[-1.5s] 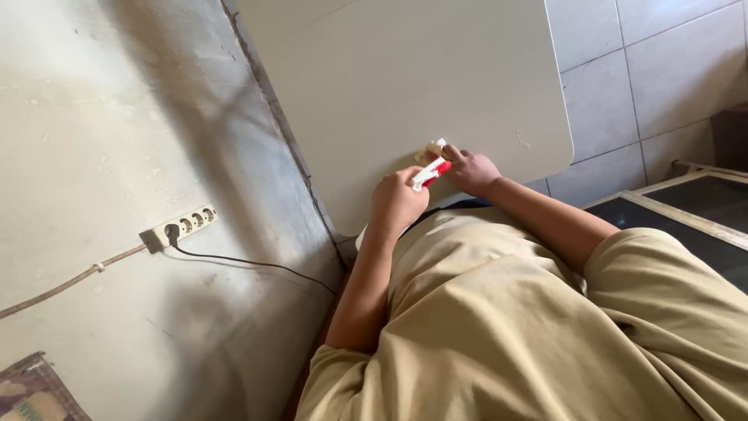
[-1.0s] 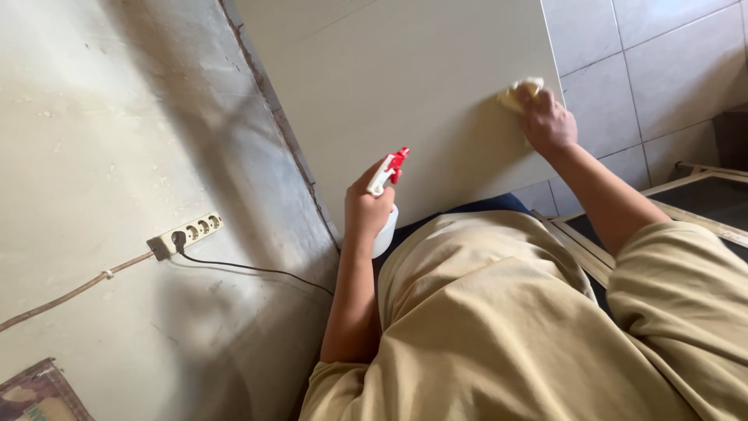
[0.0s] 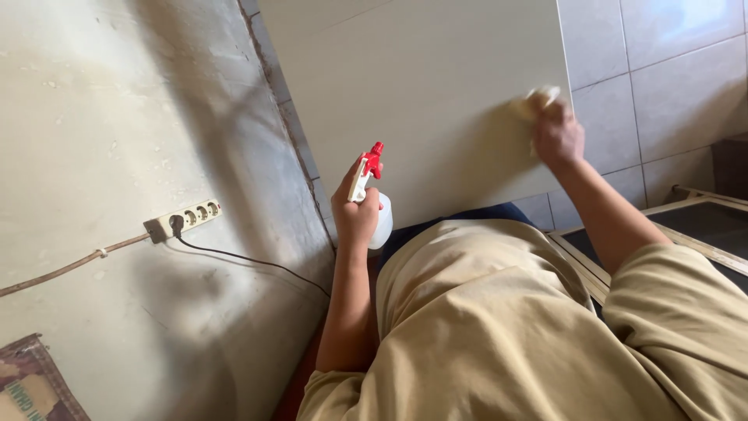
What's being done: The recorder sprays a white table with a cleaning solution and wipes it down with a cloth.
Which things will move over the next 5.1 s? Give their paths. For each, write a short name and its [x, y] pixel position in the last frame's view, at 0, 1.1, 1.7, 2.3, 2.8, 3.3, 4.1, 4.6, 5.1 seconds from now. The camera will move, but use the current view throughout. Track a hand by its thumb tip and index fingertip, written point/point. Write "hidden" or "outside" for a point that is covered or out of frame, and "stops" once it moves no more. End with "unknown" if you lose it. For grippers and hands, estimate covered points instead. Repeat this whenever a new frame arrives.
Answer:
white spray bottle with red nozzle: [370, 196] [359, 199] [360, 191] [351, 206] [336, 216] [307, 224] [160, 218] [34, 186] outside
pale yellow cloth: [536, 103] [472, 130] [449, 96] [429, 147] [426, 152] [390, 160] [250, 155] [146, 119] [117, 83]
left hand: [367, 195]/[368, 156] [356, 198]/[347, 156] [357, 188]/[347, 146] [349, 206]/[338, 162] [337, 212]/[324, 174] [308, 218]/[291, 184] [164, 211]/[126, 178] [45, 173]/outside [2, 140]/outside
right hand: [535, 114]/[531, 94] [487, 137]/[475, 132] [455, 113]/[439, 98] [438, 165]/[422, 147] [430, 174]/[418, 149] [396, 183]/[381, 154] [267, 179]/[236, 150] [170, 147]/[122, 108] [144, 113]/[89, 68]

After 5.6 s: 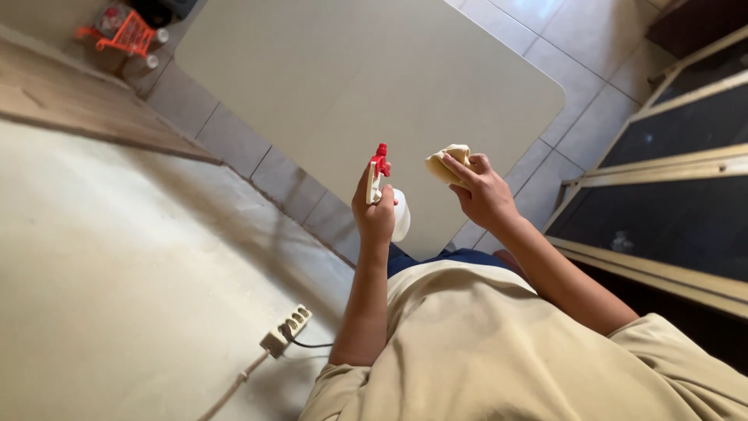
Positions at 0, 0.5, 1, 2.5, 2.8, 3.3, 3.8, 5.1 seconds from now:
white spray bottle with red nozzle: [386, 194] [360, 156] [373, 141] [394, 117] [389, 113] [388, 134] [382, 151] [355, 142]
pale yellow cloth: [448, 164] [426, 150] [441, 153] [465, 144] [465, 148] [473, 169] [466, 192] [397, 165]
left hand: [386, 186]/[373, 157] [364, 150]/[360, 121] [378, 137]/[384, 111] [398, 113]/[413, 86] [392, 111]/[410, 83] [391, 132]/[413, 111] [391, 145]/[408, 138] [366, 140]/[382, 137]
right hand: [450, 185]/[441, 153] [421, 173]/[422, 141] [431, 175]/[441, 143] [446, 162]/[469, 134] [444, 164]/[469, 138] [456, 184]/[475, 161] [452, 204]/[467, 185] [388, 189]/[390, 161]

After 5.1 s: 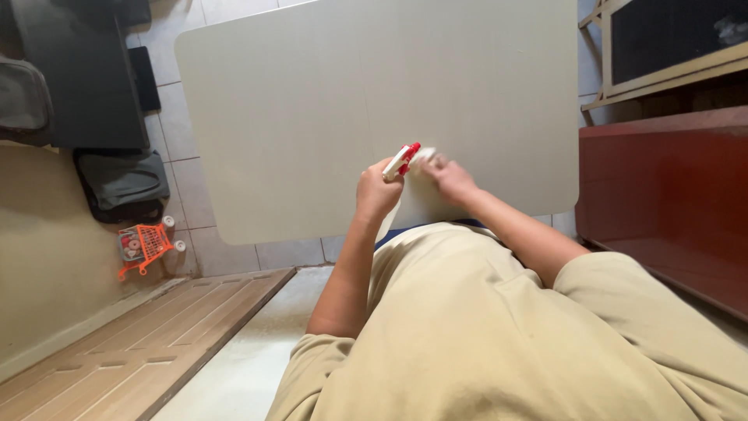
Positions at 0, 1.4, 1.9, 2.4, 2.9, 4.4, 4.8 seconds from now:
pale yellow cloth: [423, 160] [455, 178] [518, 120] [467, 183] [526, 115] [471, 180] [540, 157]
right hand: [435, 183]/[415, 162] [480, 191]/[465, 188] [510, 142]/[516, 115] [484, 197]/[463, 188] [518, 133]/[527, 104] [486, 200]/[467, 181] [543, 180]/[542, 152]

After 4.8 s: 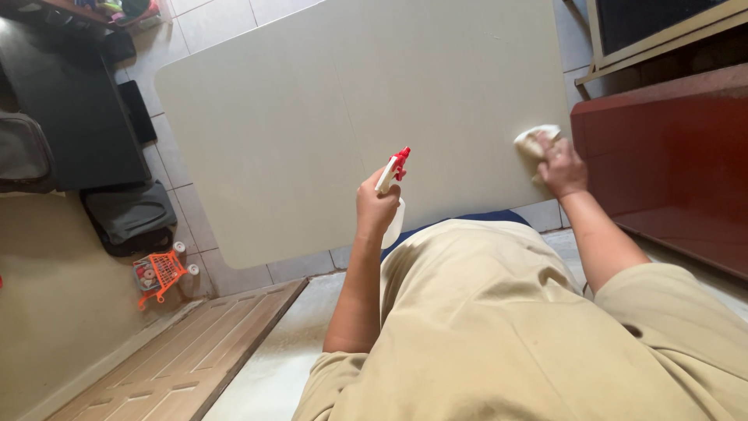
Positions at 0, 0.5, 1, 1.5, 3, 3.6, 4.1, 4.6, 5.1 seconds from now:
white spray bottle with red nozzle: [393, 198] [391, 200] [391, 200] [387, 206] [371, 186] [366, 181] [367, 178] stops
pale yellow cloth: [536, 140] [551, 89] [437, 133] [443, 185] [414, 127] [424, 151] [426, 138] [474, 133] [487, 81]
left hand: [395, 187]/[394, 165] [391, 193]/[395, 170] [392, 193]/[395, 171] [386, 194]/[394, 182] [370, 182]/[362, 153] [365, 173]/[351, 153] [366, 170]/[350, 152] [366, 173]/[353, 150] [372, 178]/[362, 150]
right hand: [542, 163]/[538, 136] [542, 106]/[555, 75] [453, 156]/[430, 133] [462, 190]/[435, 190] [426, 153]/[405, 127] [447, 159]/[424, 153] [444, 163]/[423, 141] [491, 143]/[480, 138] [492, 102]/[487, 73]

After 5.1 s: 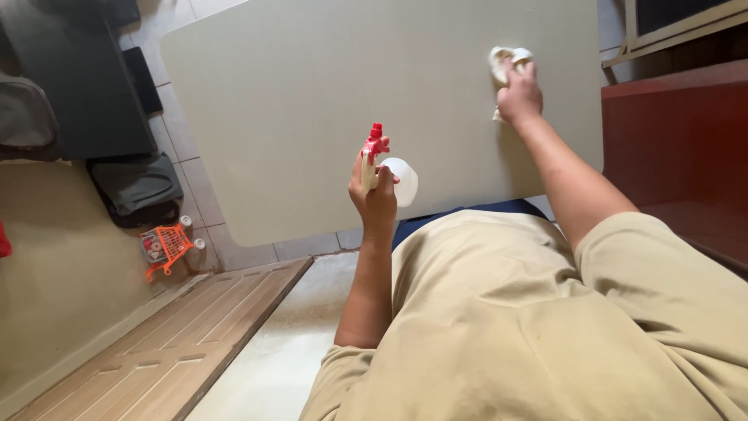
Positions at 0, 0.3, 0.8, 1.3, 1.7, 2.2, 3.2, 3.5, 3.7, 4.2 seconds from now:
pale yellow cloth: [508, 67] [459, 119] [498, 108] [464, 141] [499, 125] [466, 76] [463, 86] [457, 96] [422, 156] [451, 119]
left hand: [386, 169]/[376, 139] [385, 164]/[370, 138] [383, 162]/[370, 138] [385, 166]/[371, 142] [384, 165]/[370, 140] [384, 174]/[374, 144] [378, 170]/[361, 145] stops
right hand: [513, 90]/[509, 59] [471, 143]/[456, 126] [511, 126]/[505, 118] [483, 171]/[459, 145] [507, 152]/[500, 130] [460, 114]/[464, 69] [480, 123]/[465, 85] [468, 135]/[454, 100] [454, 178]/[423, 169] [484, 139]/[451, 121]

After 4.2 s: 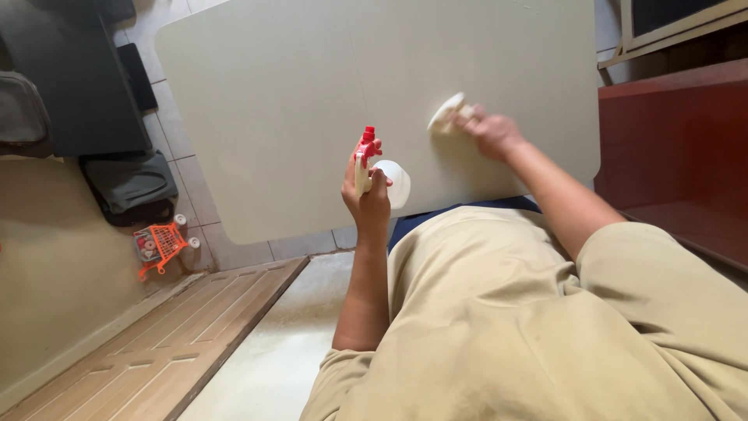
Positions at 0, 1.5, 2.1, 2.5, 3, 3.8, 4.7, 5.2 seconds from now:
white spray bottle with red nozzle: [378, 172] [378, 170] [388, 172] [401, 191] [415, 200] [420, 182] stops
pale yellow cloth: [448, 115] [505, 65] [450, 174] [533, 64] [569, 79] [461, 167] [489, 166] [581, 81]
left hand: [379, 166]/[361, 139] [381, 165]/[364, 135] [387, 170]/[379, 139] [410, 180]/[417, 170] [435, 188]/[440, 187] [425, 176]/[433, 154] [422, 172]/[427, 149] [416, 180]/[428, 160]
right hand: [481, 134]/[448, 116] [509, 96]/[507, 60] [484, 181]/[455, 180] [554, 88]/[533, 66] [578, 108]/[570, 72] [492, 178]/[460, 174] [512, 186]/[486, 176] [586, 106]/[588, 71]

